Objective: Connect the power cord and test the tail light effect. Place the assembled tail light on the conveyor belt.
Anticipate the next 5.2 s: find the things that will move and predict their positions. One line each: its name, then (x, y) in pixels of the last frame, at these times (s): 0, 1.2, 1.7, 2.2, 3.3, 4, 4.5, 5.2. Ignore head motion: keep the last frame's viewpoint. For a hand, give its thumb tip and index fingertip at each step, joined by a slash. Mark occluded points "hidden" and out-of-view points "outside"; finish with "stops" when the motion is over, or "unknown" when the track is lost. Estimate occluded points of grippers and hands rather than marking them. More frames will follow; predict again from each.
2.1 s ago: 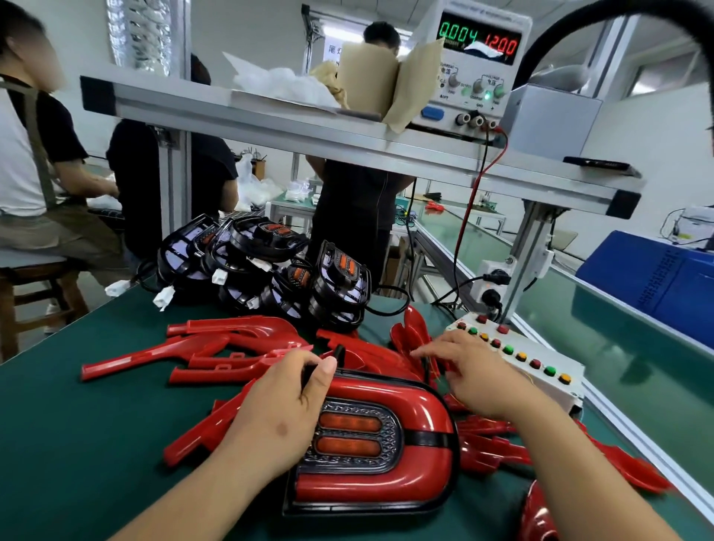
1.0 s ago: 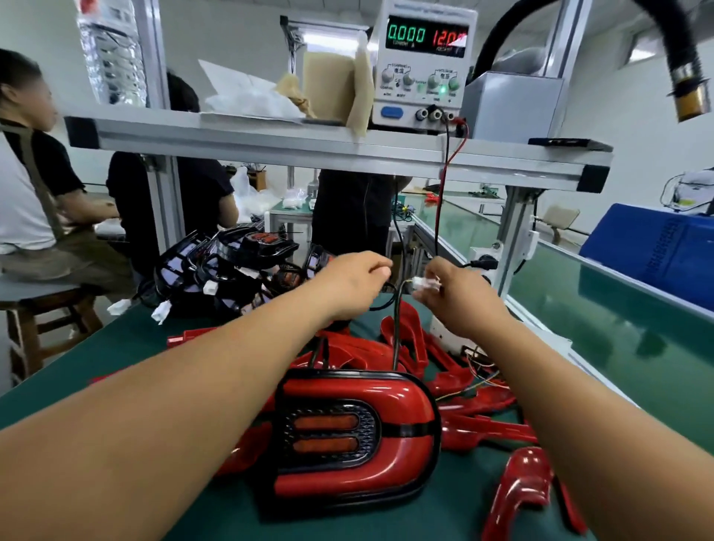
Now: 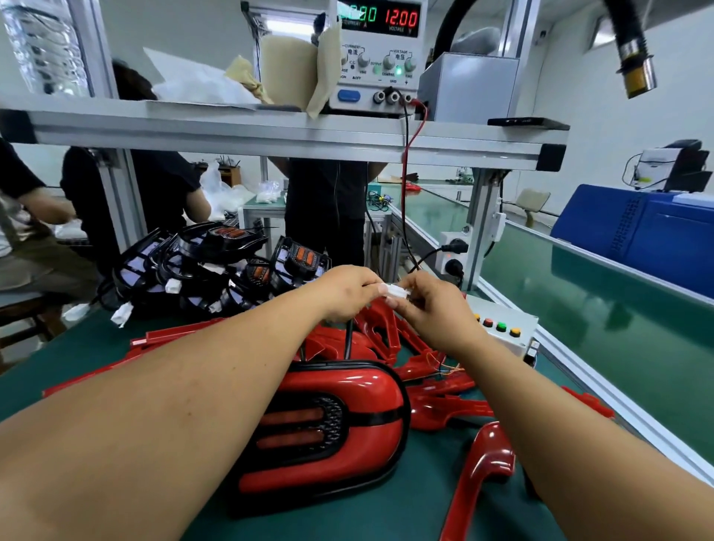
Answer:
assembled red and black tail light with cord: (326, 429) (326, 429) (323, 425) (300, 325) (408, 292) outside (656, 269) (682, 235)
white test connector with coloured wires: (397, 291) (392, 316) (389, 333) stops
left hand: (386, 284)/(383, 293) (357, 270)/(354, 292) (287, 266)/(288, 263) (242, 314)/(255, 306) (391, 268)/(401, 280) (704, 267)/outside (673, 277)/(665, 260) (656, 242)/(680, 239)
right hand: (387, 298)/(397, 294) (388, 303)/(393, 290) (332, 396)/(339, 375) (319, 309)/(319, 316) (460, 283)/(459, 273) outside outside/(706, 278) outside

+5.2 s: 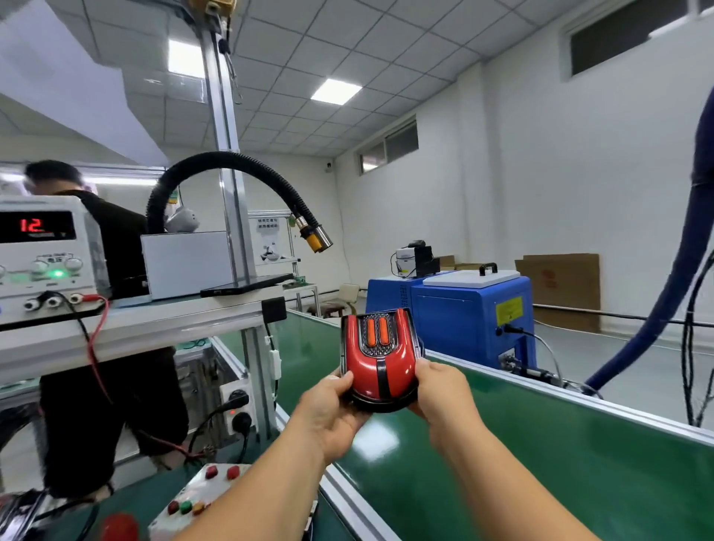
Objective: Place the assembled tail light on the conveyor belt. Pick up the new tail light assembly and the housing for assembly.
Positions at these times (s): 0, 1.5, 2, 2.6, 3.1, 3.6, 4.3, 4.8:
assembled red and black tail light with cord: (379, 357) outside outside hidden hidden hidden hidden hidden
left hand: (355, 377)/(371, 368) outside outside unknown

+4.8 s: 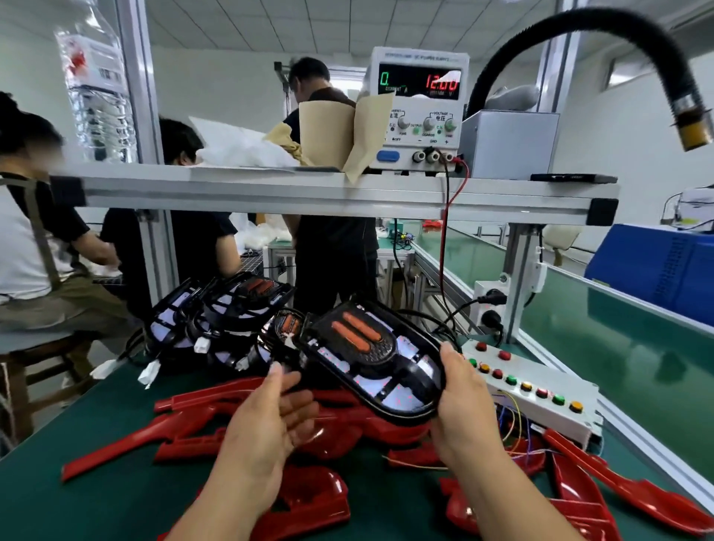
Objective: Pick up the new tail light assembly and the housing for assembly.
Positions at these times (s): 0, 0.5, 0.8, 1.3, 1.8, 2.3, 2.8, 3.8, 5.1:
black tail light base with LED board: (374, 359) (345, 424) (339, 419) (341, 415) (361, 429) (364, 437) (367, 436) (371, 435) (374, 449)
curved red housing cover: (463, 509) (463, 509) (463, 509) (443, 482) (429, 348) (388, 371) (384, 386) (386, 389) (388, 409)
left hand: (278, 364)/(304, 373) (293, 364)/(334, 389) (298, 367)/(334, 396) (278, 360)/(329, 389) (298, 364)/(354, 393) (306, 369)/(351, 390) (318, 373)/(348, 380) (325, 383)/(347, 377) (350, 406)/(353, 387)
right hand: (432, 343)/(409, 338) (402, 358)/(384, 378) (425, 392)/(453, 416) (443, 481)/(455, 475) (489, 341)/(472, 327) (438, 365)/(432, 386) (433, 375)/(454, 418) (429, 382)/(408, 386) (409, 403)/(404, 394)

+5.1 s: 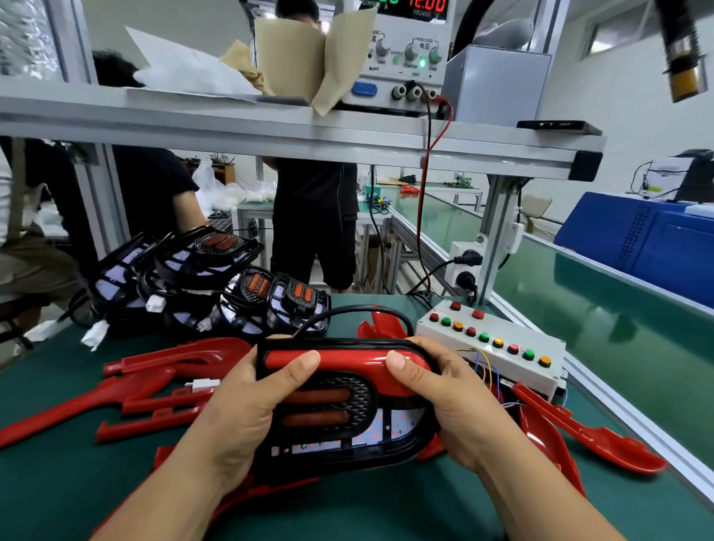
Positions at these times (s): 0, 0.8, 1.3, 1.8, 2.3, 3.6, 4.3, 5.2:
black tail light base with LED board: (344, 406) (329, 399) (334, 400) (354, 357) (368, 347) (348, 362) (351, 368) (366, 338)
curved red housing cover: (359, 365) (347, 350) (350, 355) (374, 320) (395, 315) (370, 332) (370, 332) (389, 303)
curved red housing cover: (141, 492) (141, 492) (141, 492) (141, 492) (177, 473) (414, 400) (415, 401) (381, 374)
left hand: (318, 362)/(322, 344) (294, 339)/(322, 360) (299, 337)/(327, 359) (223, 313)/(235, 305) (252, 439)/(235, 393) (395, 428)/(397, 375) (374, 419)/(405, 377) (307, 319)/(287, 277)
right hand: (382, 358)/(377, 350) (396, 351)/(371, 366) (387, 363)/(372, 376) (432, 321)/(386, 339) (452, 326)/(411, 332) (433, 330)/(388, 343) (435, 328)/(395, 339) (411, 338)/(393, 317)

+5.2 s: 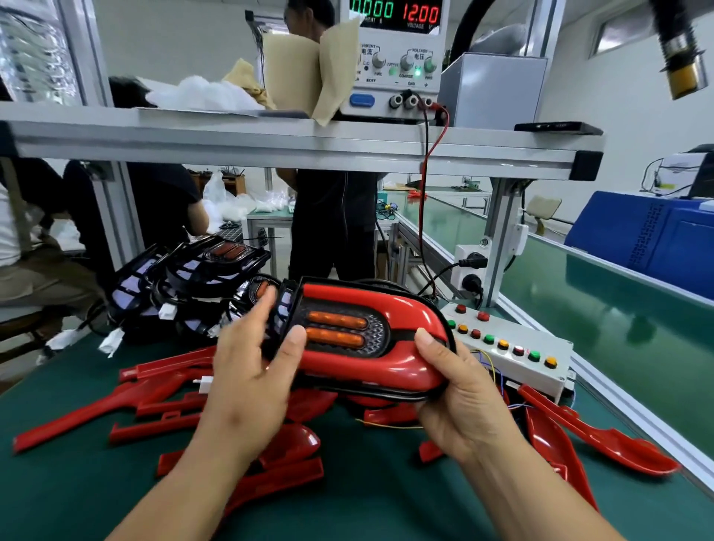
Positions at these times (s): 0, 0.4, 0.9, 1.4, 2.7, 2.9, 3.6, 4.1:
black tail light base with LED board: (366, 340) (361, 341) (354, 342) (354, 342) (358, 351) (355, 357) stops
curved red housing cover: (388, 306) (381, 306) (380, 308) (377, 307) (381, 315) (377, 319) stops
curved red housing cover: (374, 371) (367, 376) (361, 381) (361, 379) (365, 389) (360, 395) stops
left hand: (307, 322)/(289, 283) (311, 355)/(322, 319) (326, 370)/(313, 317) (321, 373)/(312, 321) (305, 370)/(323, 332) (316, 383)/(317, 329) (327, 385)/(319, 326) (317, 378)/(324, 334)
right hand: (410, 339)/(395, 319) (408, 340)/(396, 320) (403, 377)/(385, 331) (397, 368)/(388, 328) (414, 355)/(391, 335) (407, 361)/(390, 342) (401, 377)/(388, 342) (403, 368)/(388, 346)

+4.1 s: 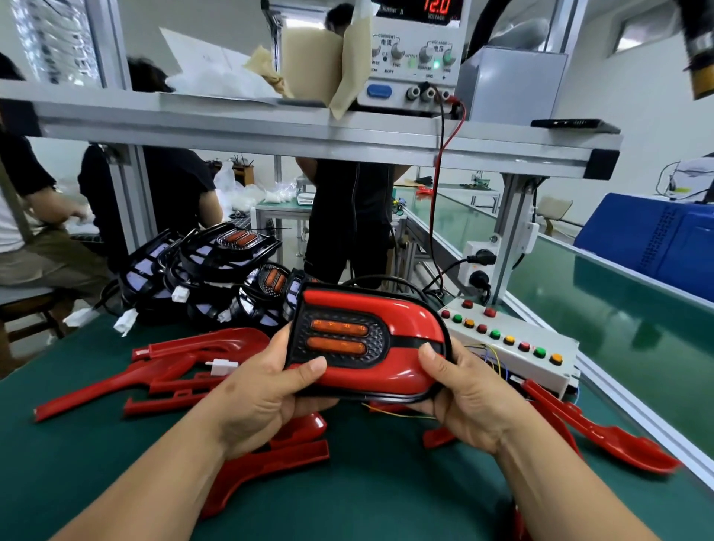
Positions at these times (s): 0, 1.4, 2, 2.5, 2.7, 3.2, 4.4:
black tail light base with LED board: (366, 344) (348, 456) (346, 504) stops
curved red housing cover: (387, 309) (368, 406) (377, 446) stops
curved red housing cover: (374, 378) (364, 494) outside outside outside (442, 316) (463, 387)
left hand: (326, 362)/(334, 320) (271, 409)/(274, 340) (247, 389)/(280, 340) (297, 317)/(315, 314) (306, 331)/(324, 324) (256, 361)/(279, 370) (273, 349)/(302, 347)
right hand: (410, 355)/(396, 335) (436, 397)/(400, 432) (449, 426)/(456, 461) (435, 380)/(451, 389) outside/(394, 511) (466, 358)/(461, 305) (504, 359)/(496, 313)

